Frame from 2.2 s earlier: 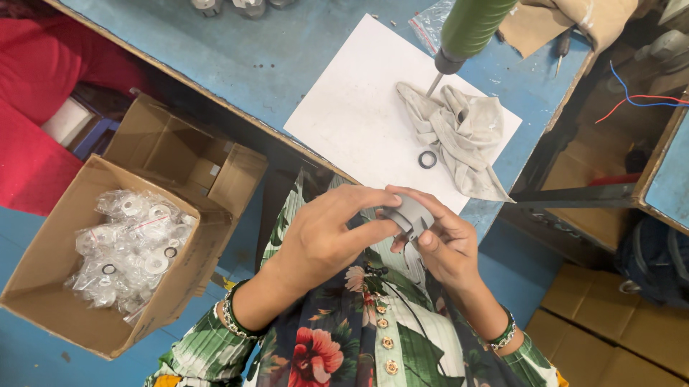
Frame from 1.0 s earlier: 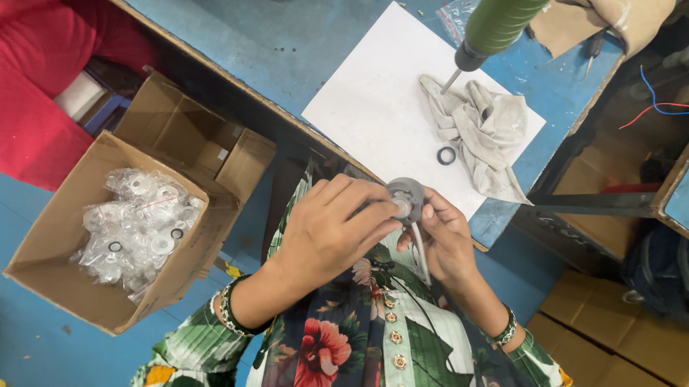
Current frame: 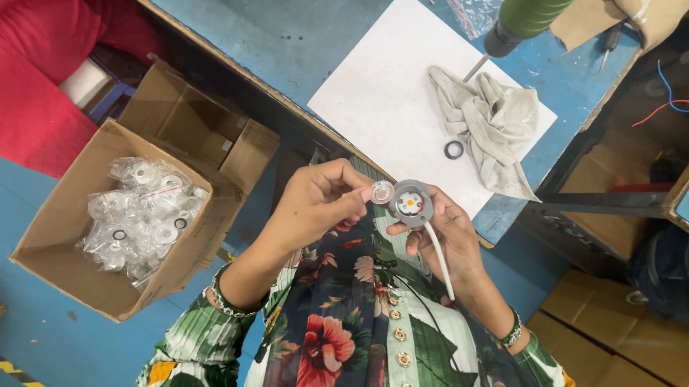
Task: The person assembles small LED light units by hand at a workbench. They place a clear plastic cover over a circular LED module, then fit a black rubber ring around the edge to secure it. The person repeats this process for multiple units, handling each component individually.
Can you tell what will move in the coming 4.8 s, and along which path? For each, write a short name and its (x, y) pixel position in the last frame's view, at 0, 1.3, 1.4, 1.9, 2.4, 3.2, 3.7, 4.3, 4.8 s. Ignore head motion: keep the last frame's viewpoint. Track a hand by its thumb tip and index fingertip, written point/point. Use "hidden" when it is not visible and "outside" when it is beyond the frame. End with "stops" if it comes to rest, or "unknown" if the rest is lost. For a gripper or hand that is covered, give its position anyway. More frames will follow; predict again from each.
grey round LED housing with white cable: (411, 203) (438, 205) (434, 204) (426, 205) (429, 205) (430, 201) (426, 199) stops
clear plastic lens cover: (382, 192) (388, 203) (388, 203) (392, 207) (423, 211) (425, 203) (423, 199) stops
left hand: (369, 190)/(369, 193) (383, 212)/(394, 189) (376, 211)/(389, 191) (385, 218)/(400, 191) (417, 227)/(426, 200) (412, 218)/(420, 193) (407, 211)/(414, 203) stops
right hand: (444, 206)/(409, 190) (472, 213)/(437, 177) (469, 213)/(441, 175) (454, 217)/(441, 176) (454, 216)/(438, 178) (448, 212)/(440, 176) (448, 207)/(433, 173) (448, 205)/(429, 175) (447, 206)/(425, 177)

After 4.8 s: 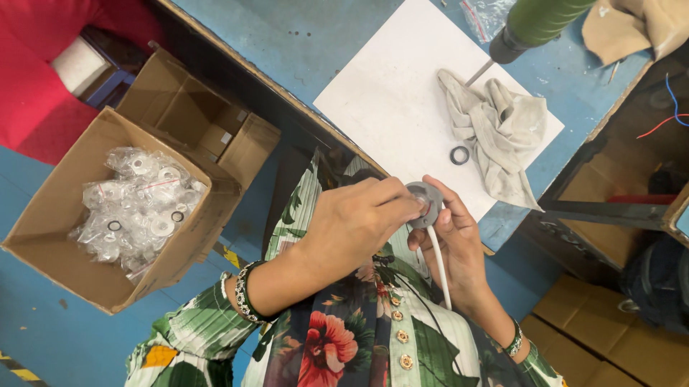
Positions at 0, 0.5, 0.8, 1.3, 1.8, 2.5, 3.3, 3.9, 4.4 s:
grey round LED housing with white cable: (423, 204) (429, 202) (438, 198) (447, 196) (447, 195) (423, 200) (418, 187) (407, 178) (411, 175)
clear plastic lens cover: (421, 204) (425, 200) (433, 198) (441, 196) (442, 196) (420, 199) (416, 187) (408, 178) (411, 175)
left hand: (408, 215)/(418, 210) (414, 211)/(420, 205) (422, 209)/(430, 188) (419, 209)/(432, 199) (422, 210)/(431, 196) (411, 215)/(414, 196) (418, 194)/(413, 177) (403, 197)/(409, 158) (404, 188)/(405, 170)
right hand: (449, 211)/(428, 180) (448, 216)/(439, 180) (460, 211)/(448, 176) (469, 210)/(459, 170) (473, 206)/(454, 169) (453, 204)/(423, 171) (439, 193)/(410, 164) (441, 193)/(437, 181) (445, 177)/(463, 157)

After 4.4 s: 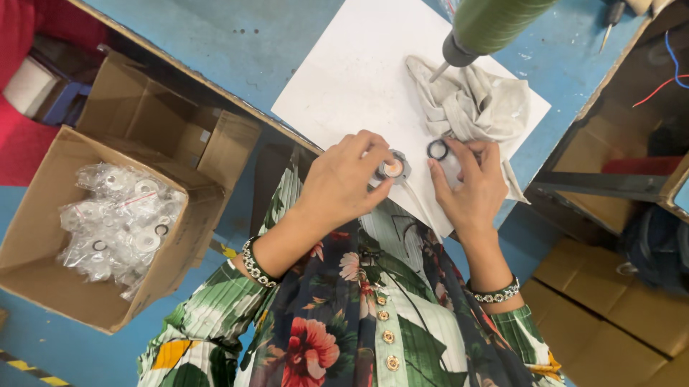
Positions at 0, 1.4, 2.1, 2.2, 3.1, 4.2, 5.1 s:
black rubber ring: (437, 149) (438, 150) (438, 149) (439, 149) (395, 164) (394, 156) (397, 164)
left hand: (387, 182)/(385, 164) (383, 201)/(393, 166) (386, 199)/(394, 167) (385, 198)/(395, 166) (369, 193)/(367, 166) (386, 186)/(392, 157) (392, 169)/(389, 157)
right hand: (431, 163)/(447, 141) (433, 160)/(448, 139) (432, 159)/(448, 140) (432, 160)/(446, 141) (400, 179)/(416, 146) (399, 178)/(406, 157) (398, 181)/(411, 155)

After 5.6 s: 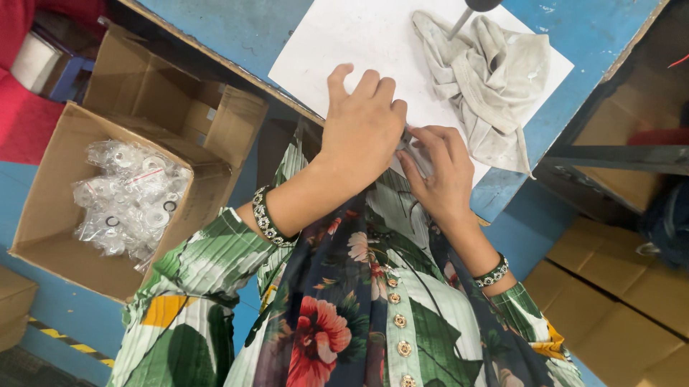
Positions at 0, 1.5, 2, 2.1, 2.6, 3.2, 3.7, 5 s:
grey round LED housing with white cable: (405, 138) (395, 132) (394, 132) (393, 131) (395, 135) (384, 134) (384, 134) (405, 182)
clear plastic lens cover: hidden hidden hidden hidden (391, 133) (380, 133) (379, 131) (407, 182)
black rubber ring: hidden (396, 128) (395, 125) (394, 126) (392, 133) (381, 134) (380, 132) (404, 182)
left hand: (387, 135)/(388, 118) (375, 140)/(379, 133) (380, 145)/(388, 132) (373, 146)/(390, 131) (383, 157)/(391, 135) (383, 143)/(377, 128) (382, 142)/(370, 121) (392, 148)/(420, 163)
right hand: (402, 154)/(413, 128) (399, 155)/(402, 135) (399, 155)/(403, 136) (399, 154)/(403, 137) (392, 163)/(416, 120) (382, 158)/(398, 124) (378, 155)/(393, 123) (429, 191)/(405, 185)

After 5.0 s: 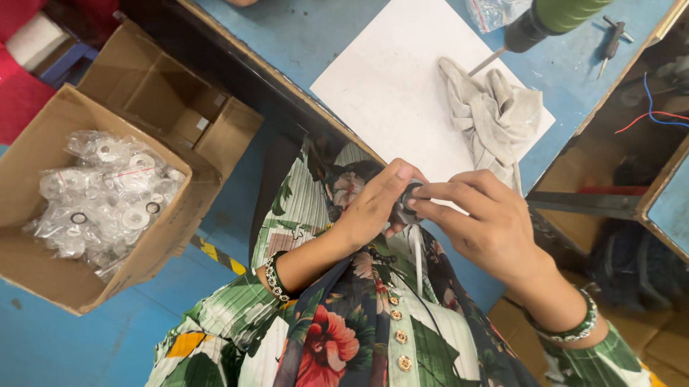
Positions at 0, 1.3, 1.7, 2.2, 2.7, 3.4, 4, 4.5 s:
left hand: (403, 169)/(423, 187) (399, 169)/(418, 178) (389, 166)/(410, 172) (387, 164)/(409, 169) (392, 179)/(409, 172) (390, 172)/(409, 175) (395, 173)/(413, 178) (400, 171)/(415, 187)
right hand: (435, 211)/(417, 202) (422, 211)/(424, 204) (412, 209)/(414, 200) (419, 206)/(413, 200) (405, 212)/(414, 204) (399, 212)/(410, 204) (409, 209)/(414, 209) (412, 216)/(418, 211)

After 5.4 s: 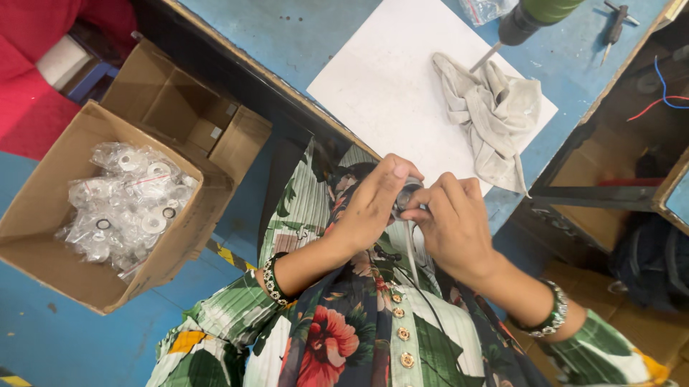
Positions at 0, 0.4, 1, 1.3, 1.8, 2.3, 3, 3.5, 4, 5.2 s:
grey round LED housing with white cable: (408, 198) (404, 200) (411, 197) (411, 198) (410, 192) (413, 193) (417, 198) (422, 202) (418, 194) (424, 211)
clear plastic lens cover: (407, 199) (403, 200) (407, 199) (410, 199) (408, 193) (413, 194) (419, 199) (423, 203) (418, 195) (424, 211)
black rubber ring: (408, 198) (404, 199) (411, 196) (411, 198) (410, 192) (413, 193) (417, 198) (423, 202) (418, 194) (424, 209)
left hand: (400, 165)/(419, 177) (401, 167)/(418, 187) (406, 165)/(423, 178) (399, 170)/(417, 182) (395, 166)/(415, 175) (397, 172)/(418, 174) (405, 175)/(424, 177) (406, 177)/(430, 184) (399, 175)/(420, 174) (416, 174)/(435, 187)
right hand: (402, 210)/(412, 202) (409, 214)/(419, 205) (408, 209)/(416, 201) (415, 213)/(418, 204) (414, 207)/(416, 199) (423, 207)/(422, 201) (419, 210)/(426, 204) (448, 217)/(437, 210) (420, 209)/(421, 201) (457, 219)/(435, 213)

